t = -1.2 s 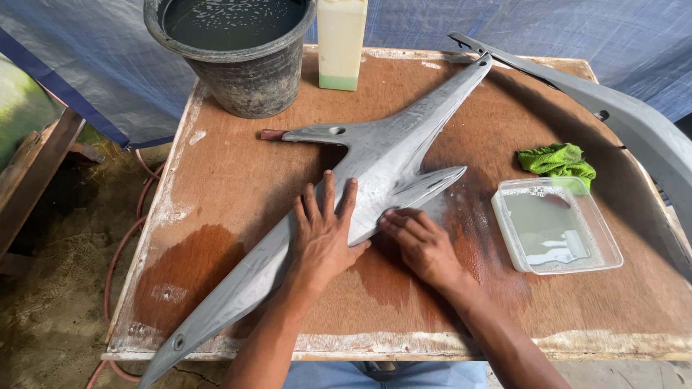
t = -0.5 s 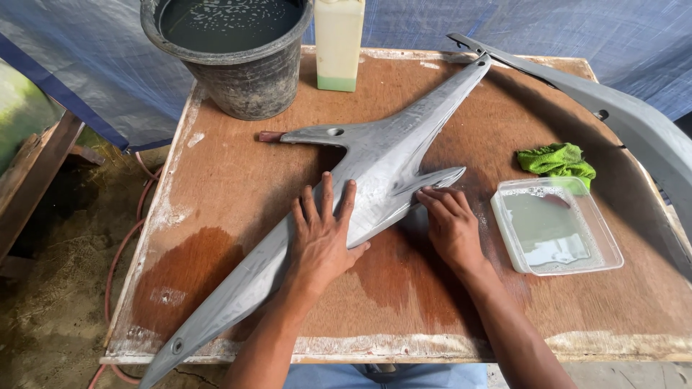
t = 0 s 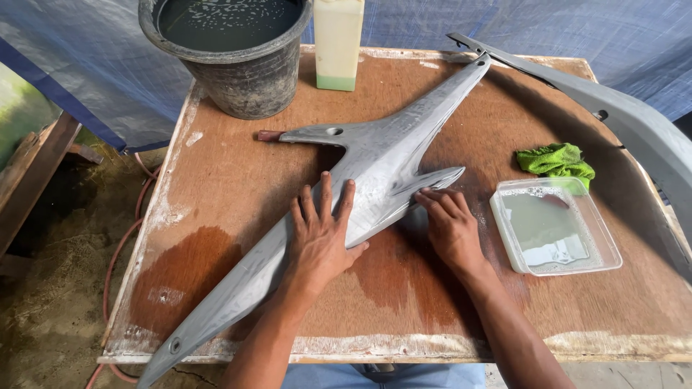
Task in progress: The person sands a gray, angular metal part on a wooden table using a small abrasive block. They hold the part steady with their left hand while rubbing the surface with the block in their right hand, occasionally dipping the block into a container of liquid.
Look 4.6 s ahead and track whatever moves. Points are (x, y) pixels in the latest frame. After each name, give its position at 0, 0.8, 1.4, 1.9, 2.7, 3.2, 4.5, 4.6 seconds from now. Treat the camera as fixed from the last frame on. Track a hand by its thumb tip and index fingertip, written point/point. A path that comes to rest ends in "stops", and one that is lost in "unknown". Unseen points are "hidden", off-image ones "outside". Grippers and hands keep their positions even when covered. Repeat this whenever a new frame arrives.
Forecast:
small dark abrasive block: (419, 196) (386, 217) (411, 203) (412, 198) (385, 216) (387, 213) (395, 209) (386, 214)
right hand: (430, 203)/(415, 195) (392, 230)/(378, 224) (415, 214)/(403, 207) (419, 209)/(407, 201) (395, 233)/(376, 224) (397, 227)/(379, 217) (400, 228)/(383, 216) (400, 230)/(378, 221)

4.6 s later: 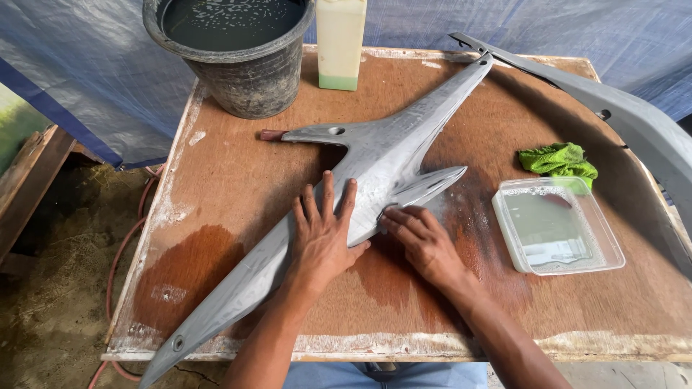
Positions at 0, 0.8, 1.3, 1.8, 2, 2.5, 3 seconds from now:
small dark abrasive block: (387, 214) (407, 198) (401, 204) (402, 202) (393, 207) (401, 200) (415, 188)
right hand: (401, 230)/(380, 220) (418, 213)/(398, 200) (410, 221)/(392, 205) (405, 218)/(387, 204) (404, 220)/(384, 211) (404, 215)/(385, 200) (420, 208)/(408, 186)

